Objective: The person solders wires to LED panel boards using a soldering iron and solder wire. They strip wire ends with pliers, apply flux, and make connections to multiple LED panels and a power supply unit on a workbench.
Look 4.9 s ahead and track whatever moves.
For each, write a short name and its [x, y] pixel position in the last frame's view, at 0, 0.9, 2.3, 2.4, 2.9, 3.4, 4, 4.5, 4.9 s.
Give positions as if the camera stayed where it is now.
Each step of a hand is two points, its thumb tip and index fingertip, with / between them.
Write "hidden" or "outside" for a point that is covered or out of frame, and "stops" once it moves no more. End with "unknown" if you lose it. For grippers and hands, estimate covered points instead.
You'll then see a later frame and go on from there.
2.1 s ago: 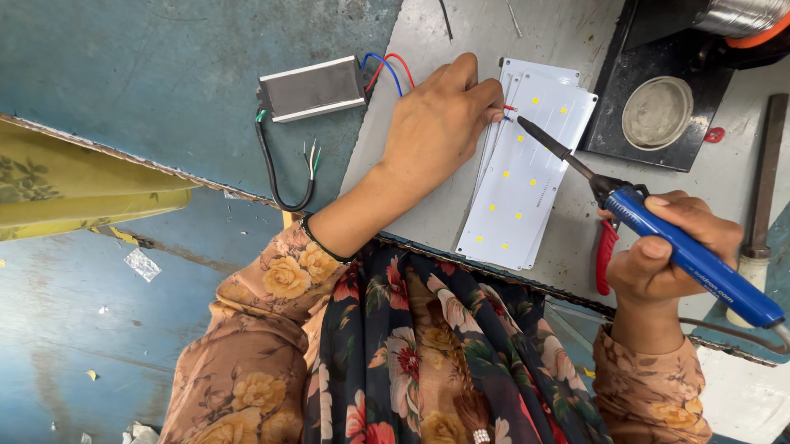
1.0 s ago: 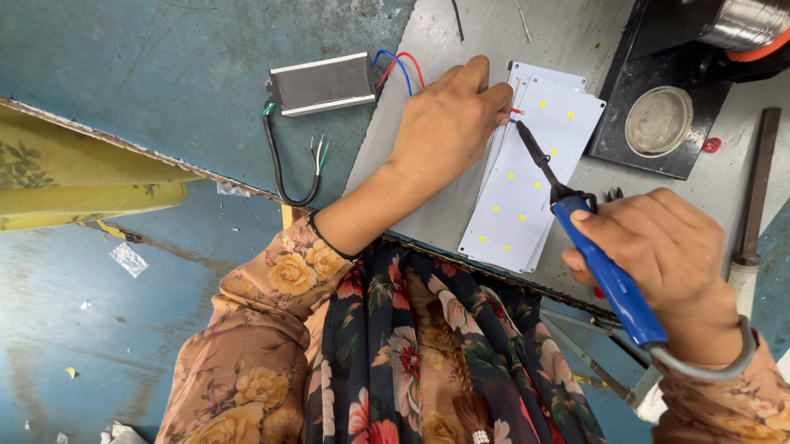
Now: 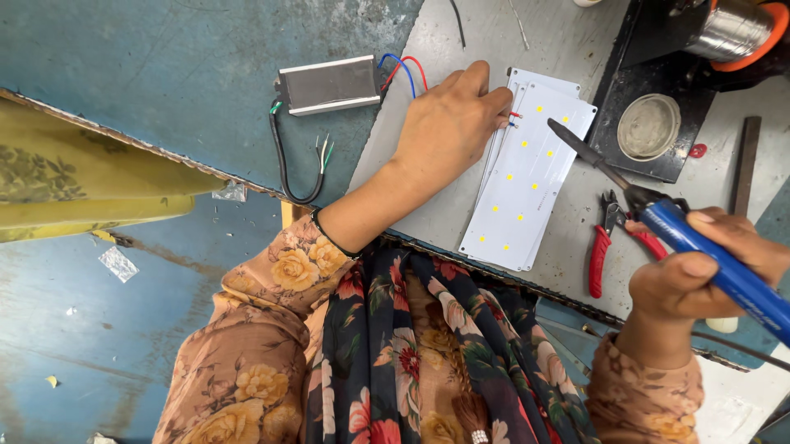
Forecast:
blue soldering iron: [673, 229] [733, 211] [539, 153] [536, 156] [509, 163] [505, 160] [629, 157] [704, 203] [733, 217]
white LED panel with wires: [528, 178] [382, 73] [449, 145] [449, 145] [449, 145] [449, 145] [449, 145] [320, 77] [297, 28]
metal power supply unit: [328, 85] [328, 85] [328, 85] [328, 85] [328, 85] [328, 85] [328, 85] outside outside
left hand: [503, 122]/[498, 106] [323, 14]/[308, 6] [408, 95]/[402, 84] [409, 96]/[403, 85] [410, 96]/[401, 86] [409, 103]/[402, 89] [410, 94]/[400, 86] [287, 3]/outside [340, 3]/outside
right hand: [700, 253]/[732, 219] [789, 268]/[775, 222] [535, 172]/[561, 132] [529, 176]/[557, 135] [494, 177]/[513, 141] [489, 167]/[508, 137] [666, 172]/[684, 132] [750, 227]/[758, 194] [776, 245]/[784, 211]

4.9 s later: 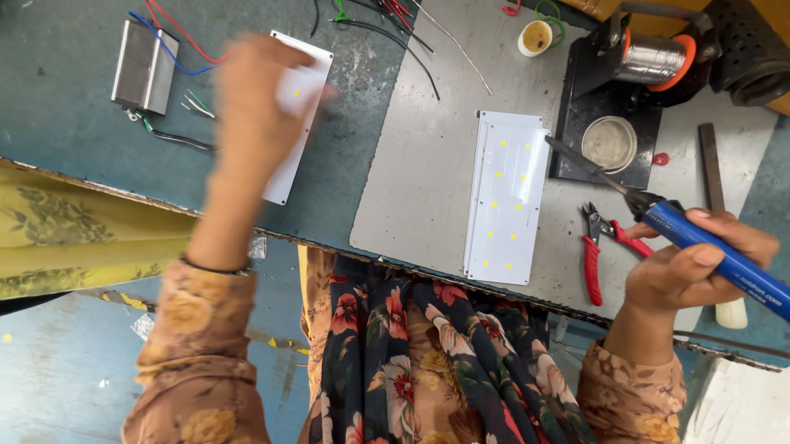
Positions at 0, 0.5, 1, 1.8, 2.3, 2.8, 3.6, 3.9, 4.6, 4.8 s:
blue soldering iron: [674, 226] [670, 199] [667, 220] [591, 233] [590, 237] [584, 236] [583, 237] [568, 241] [593, 243] [591, 242]
white LED panel with wires: [294, 121] [264, 171] stops
strand of solder wire: [456, 43] [454, 44] [459, 66] [375, 161] stops
left hand: [326, 99]/[311, 71] [478, 65]/[476, 64] [490, 75]/[487, 73] [461, 176]/[457, 167] [461, 175]/[456, 165] [461, 174]/[455, 164] [461, 175]/[453, 167] [461, 175]/[452, 168] [462, 183]/[453, 176] [462, 184]/[453, 177]
right hand: [711, 245]/[716, 216] [685, 214]/[685, 193] [685, 236]/[684, 211] [618, 253]/[616, 227] [616, 252]/[615, 229] [597, 246]/[600, 222] [592, 246]/[596, 224] [570, 249]/[577, 231] [614, 253]/[616, 231] [613, 252]/[613, 230]

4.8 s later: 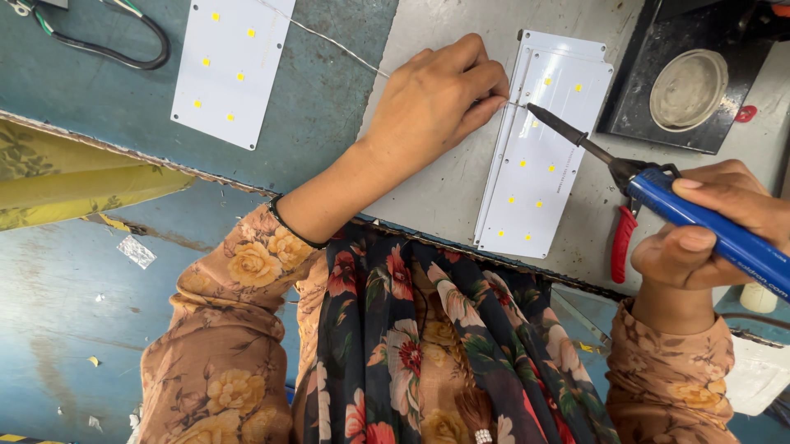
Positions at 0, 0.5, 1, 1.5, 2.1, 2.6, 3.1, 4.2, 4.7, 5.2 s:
blue soldering iron: [664, 196] [644, 206] [672, 205] [644, 207] [665, 205] [657, 190] [650, 190] outside outside outside
strand of solder wire: [375, 70] [369, 74] [365, 79] [365, 80] [357, 78] [364, 78] [362, 78] hidden [625, 63] [625, 63]
left hand: [501, 103]/[491, 92] [501, 104]/[489, 96] [503, 100]/[494, 90] [502, 100]/[491, 92] [491, 92]/[492, 83] [499, 95]/[496, 88] [501, 94]/[498, 87] outside unknown
right hand: [695, 215]/[699, 182] [658, 224]/[670, 191] [710, 226]/[716, 197] [654, 223]/[667, 189] [679, 226]/[692, 193] [672, 221]/[695, 179] [665, 218]/[688, 175] outside outside outside

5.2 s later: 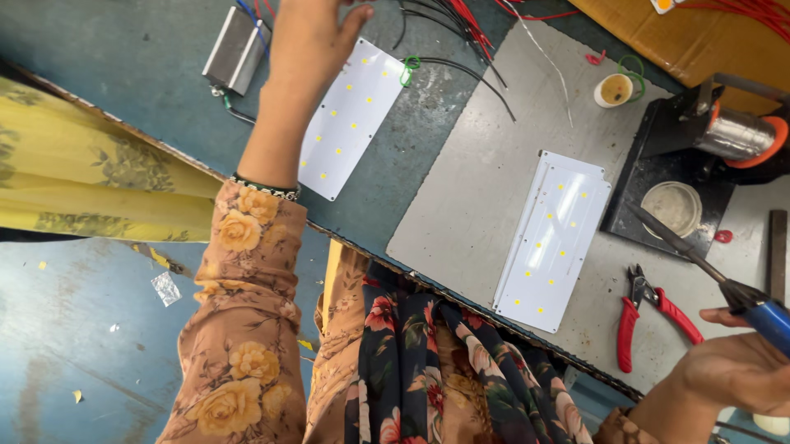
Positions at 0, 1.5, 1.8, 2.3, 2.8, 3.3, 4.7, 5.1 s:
blue soldering iron: [759, 311] outside outside outside hidden hidden hidden hidden
metal power supply unit: hidden outside outside [442, 190] [441, 190] [447, 194] [438, 200] [438, 199]
red-handled cutting pliers: [646, 310] [646, 310] [646, 310] [646, 310] [641, 289] [604, 328] [505, 320] [503, 321]
left hand: [367, 9]/outside outside outside [435, 180]/[427, 152] [438, 238]/[430, 221] [463, 258]/[467, 248] [473, 276]/[486, 270] [469, 276]/[482, 269]
right hand: outside/[744, 319] [709, 269]/[767, 258] [662, 281]/[693, 267] [628, 293]/[647, 283] [606, 309]/[677, 300] [582, 342]/[624, 280] [503, 342]/[508, 297] [501, 339]/[506, 300]

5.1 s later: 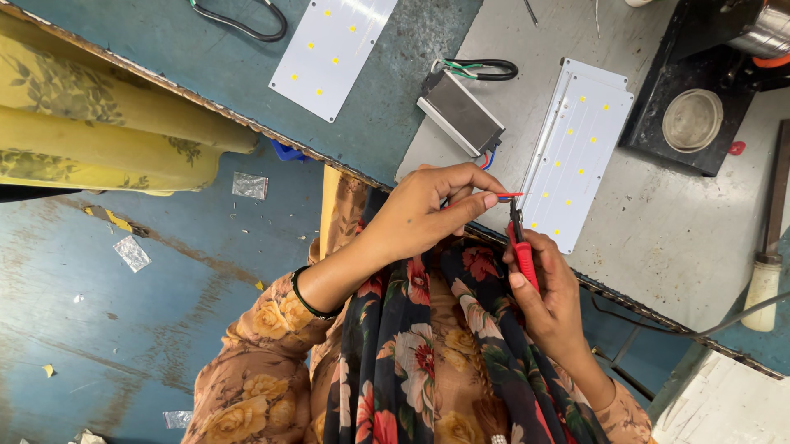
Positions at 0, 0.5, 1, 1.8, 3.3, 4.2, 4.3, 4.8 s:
red-handled cutting pliers: [522, 249] [526, 248] [522, 253] [518, 253] [544, 277] [670, 232] stops
left hand: [492, 199]/[503, 194] [490, 198]/[497, 193] [498, 206]/[503, 199] [494, 204]/[498, 200] [453, 180]/[453, 169] [495, 207]/[494, 195] [494, 206]/[493, 195] [497, 216]/[498, 207]
right hand: [513, 273]/[517, 235] [516, 272]/[523, 235] [516, 281]/[520, 234] [508, 276]/[519, 232] [574, 293]/[522, 267] [499, 228]/[508, 207] [501, 222]/[504, 206] [523, 213]/[519, 208]

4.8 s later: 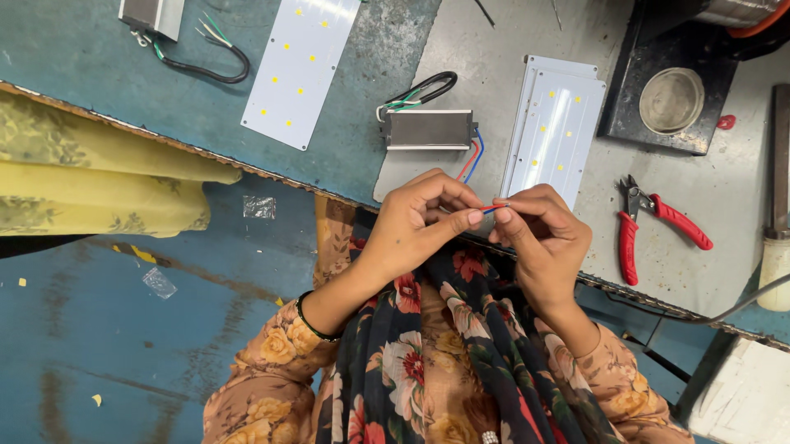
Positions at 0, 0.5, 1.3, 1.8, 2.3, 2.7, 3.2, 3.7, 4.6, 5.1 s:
metal power supply unit: [428, 130] [429, 130] [438, 114] [442, 119] [433, 120] [428, 122] stops
small white flux cup: hidden hidden outside [559, 89] [477, 186] [454, 197] [454, 196] [457, 191] [450, 201] [450, 201]
left hand: [474, 216]/[476, 206] [481, 219]/[481, 208] [448, 191]/[451, 185] [458, 185]/[459, 182] [456, 197]/[447, 200] [458, 193]/[448, 196] [456, 190]/[445, 193] stops
right hand: [503, 209]/[499, 204] [498, 210]/[497, 208] outside [551, 102]/[565, 55] [488, 185]/[501, 154] [473, 190]/[483, 160] [476, 189]/[485, 155] [475, 189]/[492, 146] [467, 196]/[489, 157] [464, 199]/[496, 180]

